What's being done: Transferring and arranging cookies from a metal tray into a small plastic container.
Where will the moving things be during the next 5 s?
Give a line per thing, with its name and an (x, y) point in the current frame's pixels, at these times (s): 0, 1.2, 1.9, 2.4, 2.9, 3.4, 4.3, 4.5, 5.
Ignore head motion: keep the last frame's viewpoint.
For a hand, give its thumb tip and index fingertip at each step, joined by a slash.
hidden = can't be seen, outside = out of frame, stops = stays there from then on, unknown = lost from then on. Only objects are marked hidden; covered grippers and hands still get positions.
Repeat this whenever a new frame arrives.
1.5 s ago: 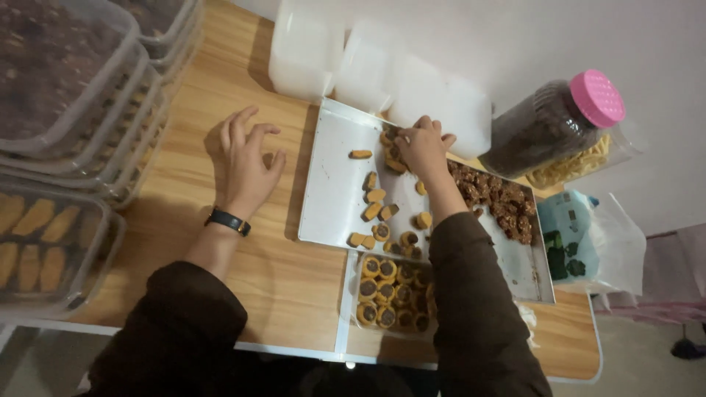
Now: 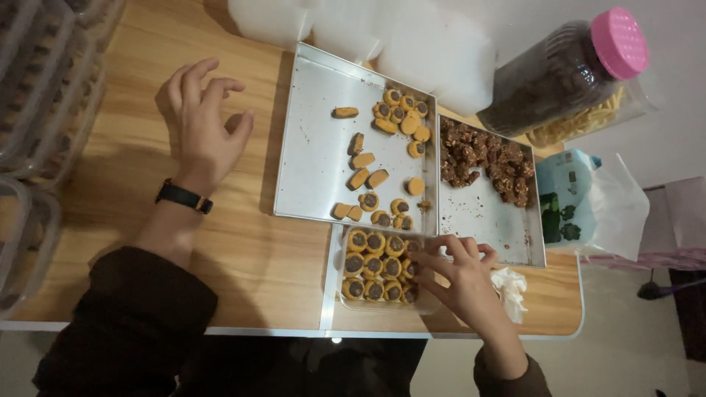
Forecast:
round chocolate-centered cookie: hidden hidden hidden hidden (390, 96) (377, 116) (366, 289) stops
left hand: (248, 112)/(240, 96) (252, 113)/(243, 96) (255, 119)/(249, 99) stops
right hand: (417, 276)/(411, 257) (406, 278)/(408, 259) (409, 282)/(407, 250) (421, 122)/(420, 113) (405, 97)/(399, 97) (369, 115)/(383, 107) (380, 292)/(363, 289) stops

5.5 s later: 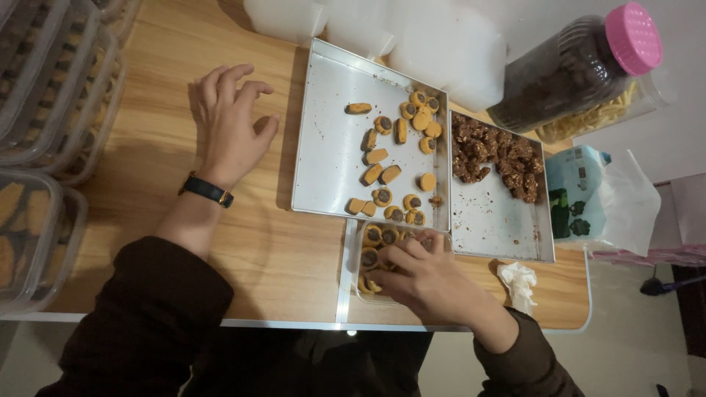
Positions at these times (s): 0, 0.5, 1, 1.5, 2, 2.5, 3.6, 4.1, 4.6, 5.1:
round chocolate-centered cookie: (383, 125) (383, 125) (383, 125) (383, 124) (386, 123) (421, 250) (395, 279) stops
right hand: (385, 285)/(369, 276) (387, 280)/(377, 267) (411, 144)/(407, 131) (384, 135)/(386, 117) (381, 135)/(388, 120) (414, 263)/(420, 233) (397, 290)/(396, 264) (397, 290)/(396, 266) (432, 234)/(428, 206) (425, 125)/(428, 112)

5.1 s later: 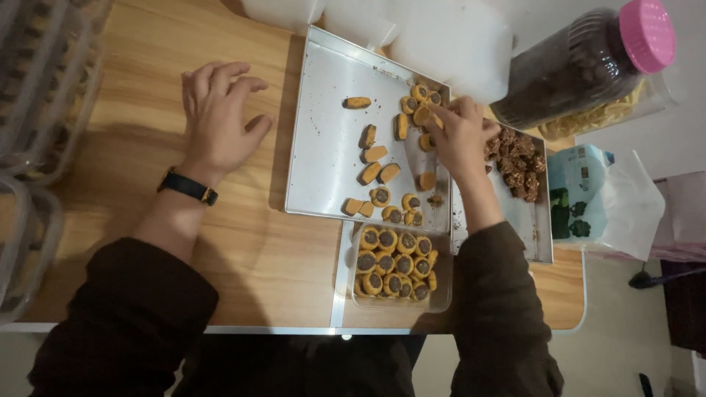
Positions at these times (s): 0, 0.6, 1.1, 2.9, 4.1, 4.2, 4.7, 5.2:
crumpled white tissue: (519, 288) (519, 288) (519, 288) (474, 366) (536, 300) stops
clear plastic lid: (427, 37) (427, 37) (427, 37) (427, 37) (427, 37) (427, 37) (440, 19) (439, 16)
round chocolate-centered cookie: (435, 121) (431, 141) (421, 289) (423, 298) stops
left hand: (267, 117)/(262, 91) (269, 118)/(264, 92) (268, 119)/(263, 93) outside (407, 41)/(407, 46) (415, 41)/(413, 46) (411, 40)/(407, 47) (408, 37)/(407, 48)
right hand: (427, 122)/(430, 108) (426, 143)/(430, 141) (422, 299)/(430, 295) (465, 379)/(459, 366) (545, 321)/(590, 339) (546, 326)/(590, 341) (544, 326)/(572, 323) (543, 324)/(567, 318)

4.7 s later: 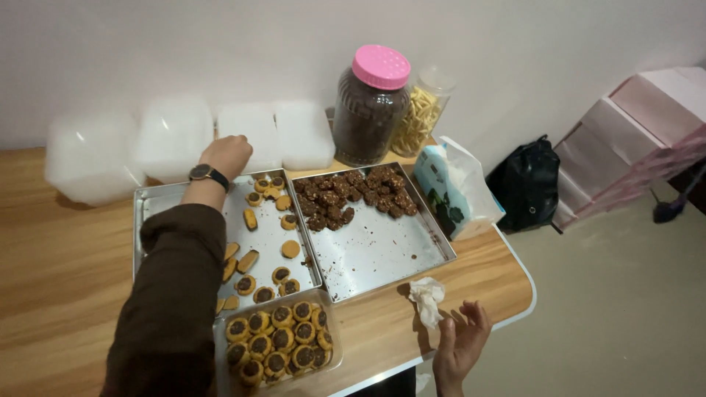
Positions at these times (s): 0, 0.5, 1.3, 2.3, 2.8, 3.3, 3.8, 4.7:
crumpled white tissue: (427, 301) (427, 301) (404, 281) (319, 357) (354, 325) (405, 307) (408, 320) (408, 320)
clear plastic lid: (247, 130) (247, 128) (302, 155) (307, 314) (271, 375) (239, 385) (278, 369) (256, 368)
left hand: (235, 153)/(239, 158) (235, 152)/(241, 158) (276, 185)/(263, 192) (275, 362)/(280, 283) (271, 379)/(260, 284) outside/(263, 389) (222, 396)/outside outside/(187, 360)
right hand: (452, 321)/(476, 303) (449, 319)/(470, 301) (408, 303)/(402, 285) (352, 350)/(329, 341) (366, 337)/(352, 319) (407, 337)/(413, 304) (359, 356)/(364, 310) (339, 334)/(337, 307)

